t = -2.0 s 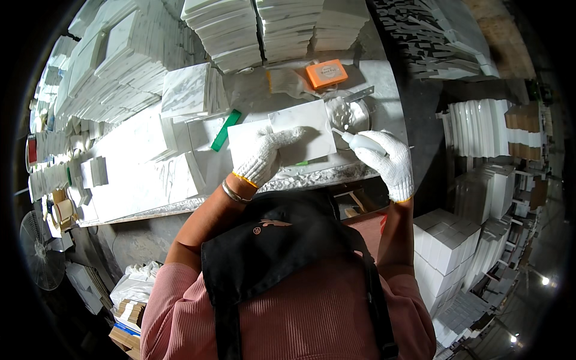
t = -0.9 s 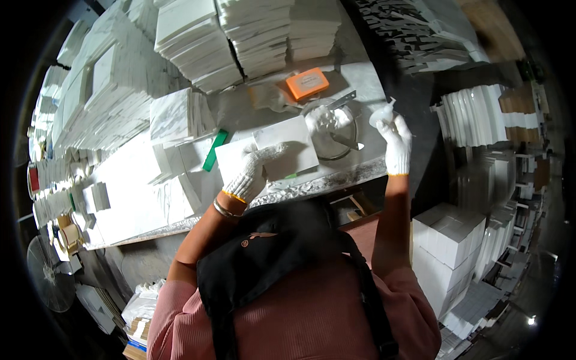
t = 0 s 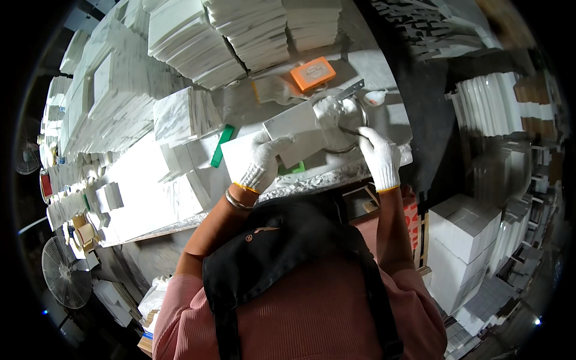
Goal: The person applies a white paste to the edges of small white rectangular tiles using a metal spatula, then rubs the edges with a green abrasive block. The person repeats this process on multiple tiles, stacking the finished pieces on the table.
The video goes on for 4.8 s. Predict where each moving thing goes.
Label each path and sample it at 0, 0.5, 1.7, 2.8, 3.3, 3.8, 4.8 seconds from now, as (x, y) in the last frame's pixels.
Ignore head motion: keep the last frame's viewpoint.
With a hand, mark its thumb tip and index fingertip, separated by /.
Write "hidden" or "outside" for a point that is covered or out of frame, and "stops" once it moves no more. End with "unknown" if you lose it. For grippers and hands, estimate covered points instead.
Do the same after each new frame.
white square marble tile: (296, 133) (296, 129) (264, 149) (258, 155) (258, 155) (252, 156) (252, 156)
flat metal spatula: (352, 131) (349, 112) (362, 136) (280, 159) (282, 179) (310, 159) (319, 171)
left hand: (287, 140)/(292, 131) (290, 138)/(292, 129) (258, 151)/(259, 135) (263, 176)/(238, 140) (258, 175)/(237, 138) (269, 191)/(264, 178) (310, 213)/(307, 202)
right hand: (361, 137)/(362, 128) (358, 119)/(356, 114) (367, 147)/(366, 136) (297, 158)/(286, 147) (300, 177)/(290, 168) (322, 177)/(322, 152) (333, 188)/(333, 171)

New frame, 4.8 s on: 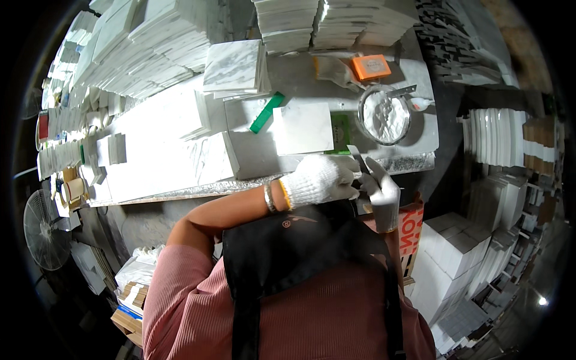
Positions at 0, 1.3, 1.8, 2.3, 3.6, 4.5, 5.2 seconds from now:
white square marble tile: (303, 129) (319, 126) (313, 125) (315, 124) (326, 141) (334, 144) (331, 141)
flat metal spatula: (358, 159) (353, 121) (307, 128) (309, 155) (391, 133) hidden hidden
left hand: (350, 197)/(346, 185) (324, 158)/(309, 87) (324, 159)/(310, 94) (323, 161)/(312, 95) (319, 131)/(319, 105) (328, 143)/(332, 95) (318, 143)/(323, 123)
right hand: (368, 178)/(370, 161) (361, 131)/(356, 119) (335, 135)/(323, 122) (337, 157)/(325, 144) (395, 138)/(397, 130) (364, 140)/(358, 137) (361, 144)/(355, 140)

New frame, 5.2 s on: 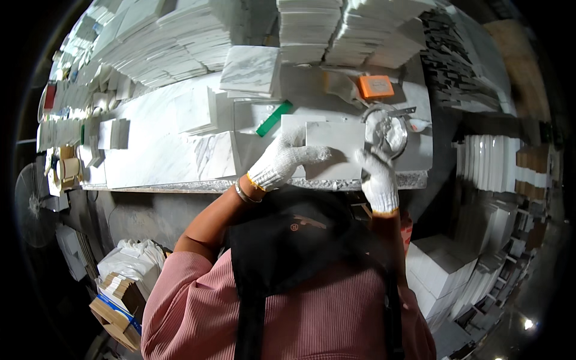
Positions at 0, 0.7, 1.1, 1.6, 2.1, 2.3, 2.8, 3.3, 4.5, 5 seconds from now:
white square marble tile: (335, 149) (333, 157) (299, 140) (302, 140) (308, 146) (299, 137) (309, 144) (308, 146) (307, 147) (305, 138)
flat metal spatula: hidden (345, 125) (385, 149) stops
green abrasive block: (341, 143) (341, 143) (341, 143) (341, 145) (339, 131) (320, 165) (334, 128) (379, 124) (343, 160) (332, 172)
left hand: (322, 151)/(328, 133) (322, 154)/(328, 138) (298, 155)/(302, 132) (293, 137)/(301, 123) (302, 144)/(309, 129) (296, 144)/(302, 127) (301, 141)/(309, 124) (299, 143)/(304, 125) (291, 131)/(304, 125) (275, 115)/(291, 115)
right hand: (361, 157)/(355, 152) (364, 138)/(375, 112) (330, 160)/(343, 132) (328, 168)/(337, 142) (339, 142)/(347, 114) (320, 172)/(319, 152) (331, 143)/(331, 124) (379, 125)/(382, 104) (347, 152)/(355, 135) (328, 169)/(323, 158)

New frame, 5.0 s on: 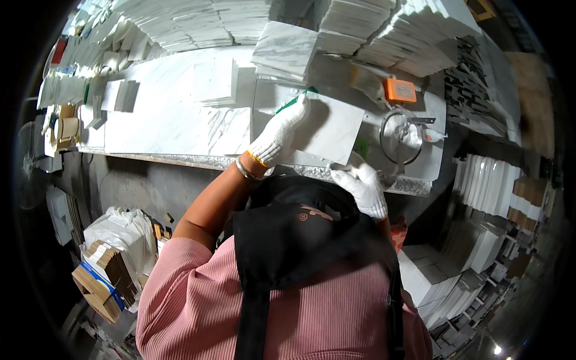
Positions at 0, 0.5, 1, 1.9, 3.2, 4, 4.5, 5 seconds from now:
white square marble tile: (328, 128) (354, 128) (338, 124) (294, 130) (296, 118) (222, 82) (225, 78) (214, 77)
left hand: (302, 99)/(316, 102) (309, 104)/(304, 76) (325, 145)/(330, 121) (288, 152)/(287, 127) (200, 163)/(197, 153) (192, 145)/(188, 136) (208, 94)/(201, 83) (166, 131)/(170, 122)
right hand: (346, 163)/(341, 151) (369, 145)/(369, 134) (356, 144)/(355, 139) (335, 83)/(339, 62) (318, 111)/(312, 109) (247, 88)/(249, 63) (245, 99)/(246, 75) (371, 116)/(364, 101)

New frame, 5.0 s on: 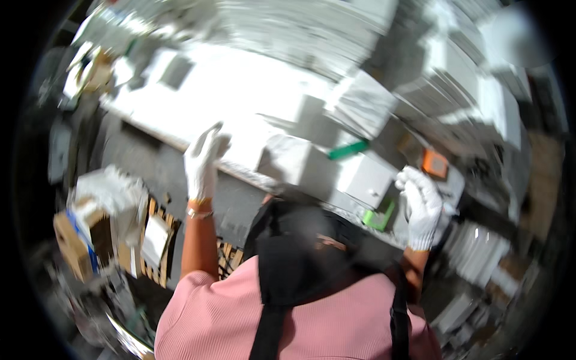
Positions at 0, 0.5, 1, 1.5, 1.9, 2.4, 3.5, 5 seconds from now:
white square marble tile: (371, 179) (371, 179) (365, 178) (367, 180) (374, 185) (378, 200) (397, 209) (412, 199)
left hand: (215, 134)/(219, 124) (335, 192)/(347, 161) (328, 194)/(339, 168) (331, 187)/(335, 164) (349, 182)/(348, 156) (362, 203)/(367, 189) (378, 201)/(382, 197) (402, 193)/(402, 185)
right hand: (410, 185)/(407, 170) (432, 226)/(435, 215) (343, 206)/(353, 179) (353, 197)/(373, 157) (355, 199)/(378, 157) (387, 179)/(400, 161) (405, 225)/(405, 214) (416, 221)/(418, 220)

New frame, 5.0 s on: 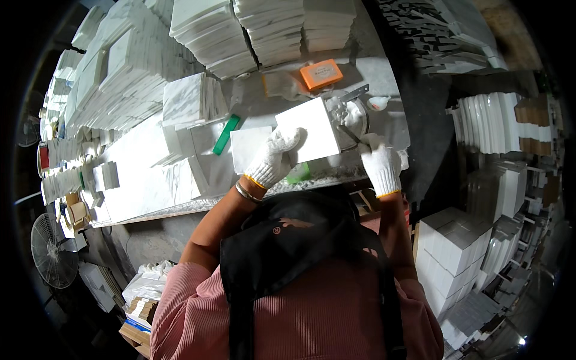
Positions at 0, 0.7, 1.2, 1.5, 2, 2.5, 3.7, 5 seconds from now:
white square marble tile: (308, 130) (305, 124) (310, 124) (311, 123) (308, 120) (295, 122) (265, 148) (269, 152)
flat metal spatula: (352, 136) (355, 137) (355, 134) (355, 138) (355, 133) (361, 119) (361, 129) (361, 129)
green abrasive block: (298, 172) (298, 172) (298, 172) (298, 172) (298, 172) (298, 172) (302, 144) (293, 138)
left hand: (295, 133)/(302, 123) (297, 127)/(301, 116) (301, 123)/(304, 116) (301, 122)/(305, 115) (297, 122)/(301, 110) (286, 130)/(286, 111) (272, 173)/(264, 128) (272, 167)/(267, 134)
right hand: (361, 143)/(365, 141) (361, 140)/(357, 131) (373, 141)/(367, 130) (373, 144)/(368, 133) (366, 139)/(364, 129) (353, 132)/(360, 118) (310, 152)/(308, 131) (286, 147)/(304, 120)

